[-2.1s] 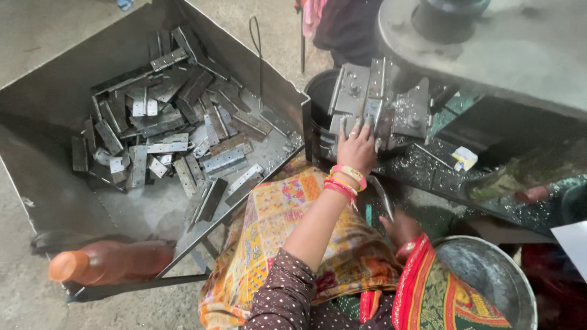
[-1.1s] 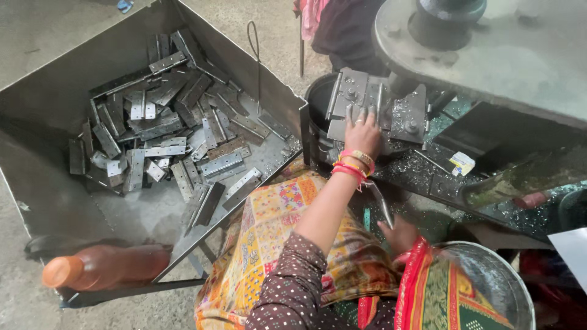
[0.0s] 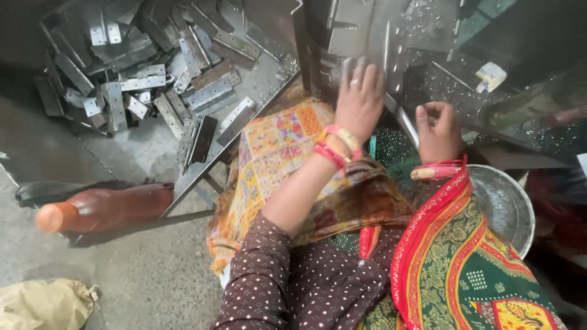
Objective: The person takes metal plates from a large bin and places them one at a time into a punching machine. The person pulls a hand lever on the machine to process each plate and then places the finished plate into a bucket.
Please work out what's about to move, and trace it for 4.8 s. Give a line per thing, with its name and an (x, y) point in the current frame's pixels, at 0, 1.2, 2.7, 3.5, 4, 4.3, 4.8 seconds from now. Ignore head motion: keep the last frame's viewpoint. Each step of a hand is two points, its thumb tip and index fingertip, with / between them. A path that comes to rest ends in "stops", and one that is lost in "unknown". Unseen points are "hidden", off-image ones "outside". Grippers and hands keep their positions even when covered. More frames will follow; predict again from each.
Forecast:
bent metal hand lever: (405, 122) (390, 124) (389, 132) (404, 110) (407, 107) (403, 116) (404, 121)
steel hinge plate with holes: (389, 53) (384, 43) (385, 2) outside stops
steel hinge plate with holes: (203, 138) (203, 138) (203, 138) (203, 138) (207, 131) (192, 130) (170, 107)
left hand: (375, 91)/(377, 71) (380, 81)/(377, 64) (381, 55)/(381, 41) (288, 84)/(286, 59) (199, 135)/(199, 124) (189, 133)/(185, 120) (181, 111)/(166, 103)
right hand: (418, 107)/(430, 106) (397, 135)/(417, 125) (386, 162)/(402, 154) (418, 132)/(436, 128) (422, 127)/(438, 122) (414, 133)/(431, 127) (411, 138)/(426, 132)

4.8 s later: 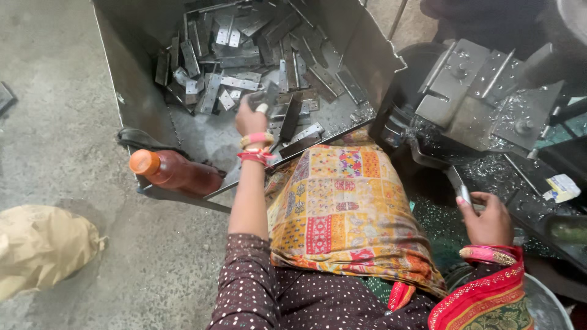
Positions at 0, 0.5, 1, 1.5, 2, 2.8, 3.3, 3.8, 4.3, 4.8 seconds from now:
bent metal hand lever: (457, 181) (452, 183) (447, 191) (449, 187) (433, 204) (445, 188) (441, 195) (438, 198) (460, 193) (453, 189)
steel hinge plate with holes: (263, 97) (456, 83) (475, 132) (477, 123) (476, 115) (482, 100) (489, 91) (492, 76) (472, 137) (452, 108)
left hand: (263, 104)/(253, 93) (433, 112)/(446, 93) (461, 161)/(454, 142) (454, 150)/(456, 131) (457, 144)/(454, 128) (459, 130)/(460, 114) (463, 125)/(467, 111) (466, 107)/(465, 106) (443, 156)/(450, 145) (472, 132)/(480, 114)
right hand: (460, 198)/(475, 198) (451, 200)/(467, 199) (436, 208)/(458, 206) (431, 212)/(461, 204) (423, 223)/(441, 222) (429, 213)/(455, 210) (427, 217)/(448, 214) (428, 221)/(446, 224) (476, 190)/(501, 188) (470, 189)/(493, 186)

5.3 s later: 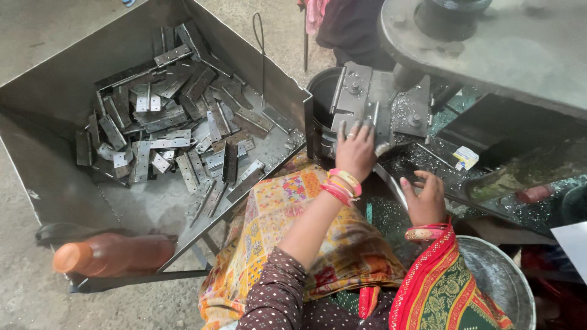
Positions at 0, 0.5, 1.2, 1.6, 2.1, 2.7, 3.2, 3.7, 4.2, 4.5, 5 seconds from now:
bent metal hand lever: (391, 183) (384, 195) (386, 193) (384, 191) (393, 185) (391, 174) (390, 177) (389, 183) (389, 185) (385, 192) (386, 197)
steel hinge plate with holes: (376, 122) (381, 116) (380, 102) (385, 95) (386, 87) (385, 82) (385, 82) (385, 82) (385, 82) (385, 82) hidden
dark steel hinge plate: (230, 163) (230, 163) (230, 163) (230, 163) (230, 163) (230, 163) (244, 138) (378, 127) (380, 119) (379, 112) (380, 105)
left hand: (369, 145)/(368, 125) (376, 141)/(373, 127) (377, 132)/(374, 125) (381, 120)/(378, 105) (380, 115)/(378, 107) (275, 140)/(267, 124) (245, 148)/(241, 144) (374, 145)/(367, 120) (380, 138)/(372, 124) (375, 143)/(372, 130) (383, 128)/(374, 116)
right hand: (403, 180)/(418, 173) (380, 215)/(399, 200) (383, 216)/(396, 207) (384, 212)/(398, 206) (386, 207)/(403, 202) (399, 190)/(416, 184) (396, 191)/(409, 183) (390, 197)/(403, 191) (384, 202)/(402, 194) (380, 215)/(396, 207) (385, 217)/(398, 211)

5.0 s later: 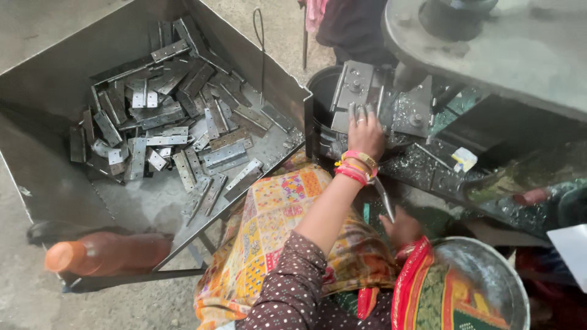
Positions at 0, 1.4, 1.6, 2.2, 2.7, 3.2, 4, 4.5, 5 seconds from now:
bent metal hand lever: (383, 197) (381, 190) (382, 175) (397, 180) (398, 181) (382, 194) (383, 182) (381, 191) (383, 190)
dark steel hinge plate: (379, 105) (383, 86) (380, 110) (398, 99) (380, 117) (383, 118) (380, 100) (382, 105) (385, 87)
left hand: (381, 128)/(373, 116) (374, 109)/(375, 103) (371, 138)/(371, 133) (393, 115)/(394, 107) (373, 135)/(356, 115) (380, 136)/(373, 125) (377, 124)/(371, 116) (376, 128)/(373, 117) (378, 129)/(377, 118)
right hand: (382, 217)/(394, 211) (380, 212)/(394, 208) (389, 183)/(406, 176) (416, 168)/(432, 162) (412, 170)/(429, 162) (376, 217)/(392, 204) (380, 206)/(395, 198) (379, 214)/(395, 208) (379, 212)/(394, 208)

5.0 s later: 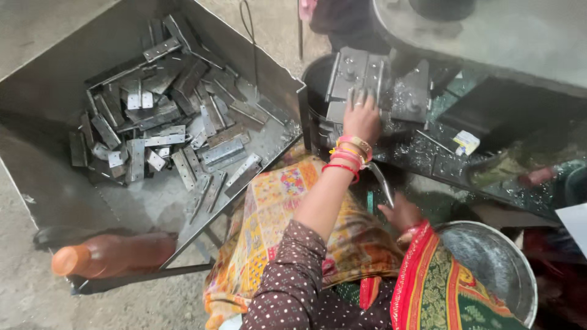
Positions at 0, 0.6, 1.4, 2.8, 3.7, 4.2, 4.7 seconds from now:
bent metal hand lever: (383, 184) (393, 180) (399, 166) (400, 158) (390, 170) stops
dark steel hinge plate: (379, 81) (387, 69) stops
grey steel hinge plate: (199, 197) (199, 197) (199, 197) (211, 177) (311, 103) (378, 114) (385, 120)
left hand: (374, 123)/(374, 113) (382, 108)/(380, 109) (241, 153)/(234, 146) (208, 185)/(198, 170) (297, 122)/(302, 98) (354, 142)/(355, 105) (382, 147)/(373, 129)
right hand: (380, 206)/(396, 202) (389, 203)/(405, 200) (409, 171)/(425, 168) (414, 167)/(428, 165) (399, 178)/(412, 172) stops

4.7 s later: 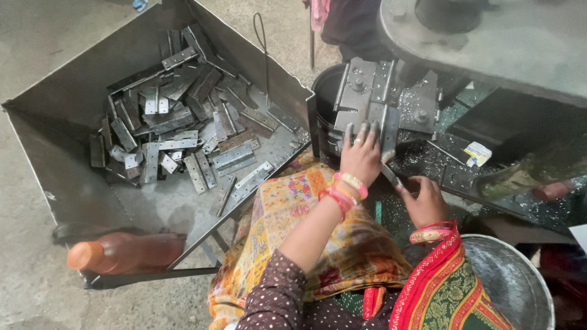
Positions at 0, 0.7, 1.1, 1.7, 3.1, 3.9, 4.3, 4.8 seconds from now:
bent metal hand lever: (391, 177) (388, 176) (388, 177) (398, 177) (388, 193) (393, 182) stops
grey steel hinge plate: (383, 126) (379, 119) (379, 118) (378, 110) (381, 83) (394, 144) (346, 114) (383, 120)
left hand: (383, 153)/(375, 135) (375, 158)/(375, 133) (370, 147)/(372, 136) (371, 138)/(372, 127) (374, 110)/(377, 105) (379, 152)/(378, 142) (373, 123)/(372, 117) (391, 148)/(376, 128)
right hand: (400, 188)/(414, 180) (397, 190)/(410, 181) (396, 189)/(410, 182) (395, 197)/(415, 193) (387, 216)/(402, 217) (405, 182)/(423, 174) stops

